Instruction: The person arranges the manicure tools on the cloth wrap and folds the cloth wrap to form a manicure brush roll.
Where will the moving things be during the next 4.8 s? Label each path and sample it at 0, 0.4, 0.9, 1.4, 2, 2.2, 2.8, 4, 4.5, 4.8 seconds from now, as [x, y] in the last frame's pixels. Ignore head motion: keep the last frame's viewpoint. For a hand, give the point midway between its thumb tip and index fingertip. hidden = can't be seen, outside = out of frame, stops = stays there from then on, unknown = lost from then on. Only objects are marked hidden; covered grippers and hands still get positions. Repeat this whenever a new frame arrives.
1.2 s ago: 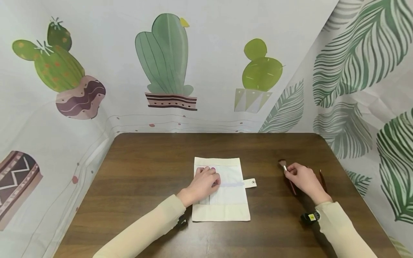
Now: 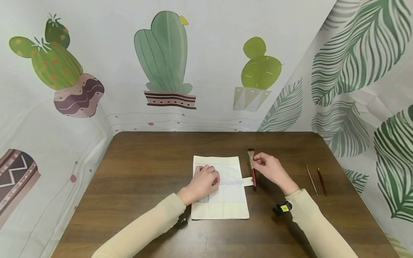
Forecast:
red-handled fluffy brush: [253, 169] [243, 164] [231, 161] [225, 162] [222, 164] [221, 164] [220, 170] [222, 178] stops
right hand: [254, 162] [244, 158] [233, 156] [227, 156] [223, 159] [223, 159] [221, 163] [224, 170] stops

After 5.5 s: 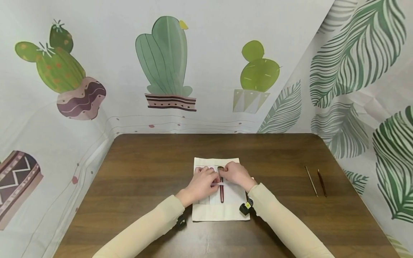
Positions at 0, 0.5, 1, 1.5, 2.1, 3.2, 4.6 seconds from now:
red-handled fluffy brush: [221, 185] [220, 187] [220, 187] [221, 195] stops
silver metal cuticle pusher: [312, 181] [312, 181] [312, 181] [312, 181] [312, 181] [311, 179] [299, 178]
right hand: [225, 174] [224, 178] [223, 177] [243, 169] [282, 171] [314, 177] [303, 181]

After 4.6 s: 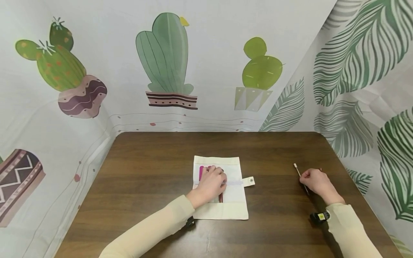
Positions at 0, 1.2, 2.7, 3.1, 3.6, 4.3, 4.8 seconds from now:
silver metal cuticle pusher: [301, 178] [273, 168] [248, 161] [237, 164] [231, 166] [228, 172] [228, 175]
right hand: [305, 180] [274, 166] [249, 160] [238, 162] [232, 164] [229, 170] [230, 165]

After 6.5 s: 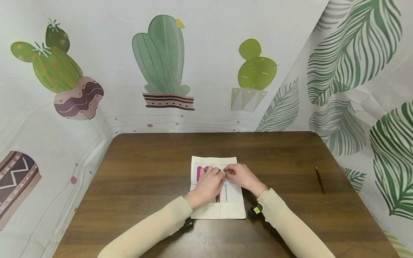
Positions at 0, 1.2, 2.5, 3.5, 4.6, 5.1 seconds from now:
silver metal cuticle pusher: [226, 185] [227, 195] stops
slim dark red cuticle trimmer: [319, 180] [319, 180] hidden [319, 175] [305, 171] [282, 169]
right hand: [226, 173] [265, 171] [320, 169] [324, 175] [307, 171] [283, 164]

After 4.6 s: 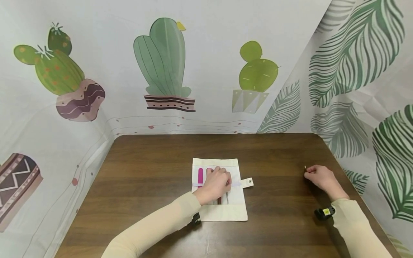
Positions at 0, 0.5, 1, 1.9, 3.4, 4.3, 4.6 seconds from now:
slim dark red cuticle trimmer: [307, 173] [283, 171] [262, 166] [243, 163] [233, 170] [233, 176] [233, 177]
right hand: [309, 174] [284, 165] [263, 161] [245, 156] [236, 163] [233, 168] [233, 168]

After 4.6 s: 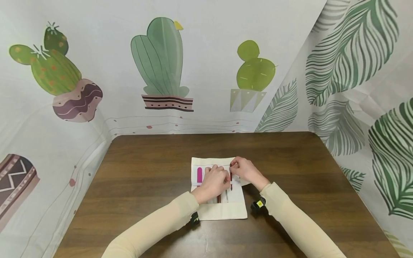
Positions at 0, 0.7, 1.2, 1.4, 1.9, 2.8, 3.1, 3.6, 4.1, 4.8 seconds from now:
slim dark red cuticle trimmer: [232, 176] [231, 180] [231, 183] [231, 184] stops
left hand: [229, 183] [229, 183] [229, 183] [229, 183] [229, 182] [202, 182] [201, 190] [199, 195] [197, 185] [194, 164]
right hand: [232, 168] [232, 169] [232, 172] [231, 173] [233, 174] [256, 173] [251, 177] [250, 182] [251, 187] [246, 203]

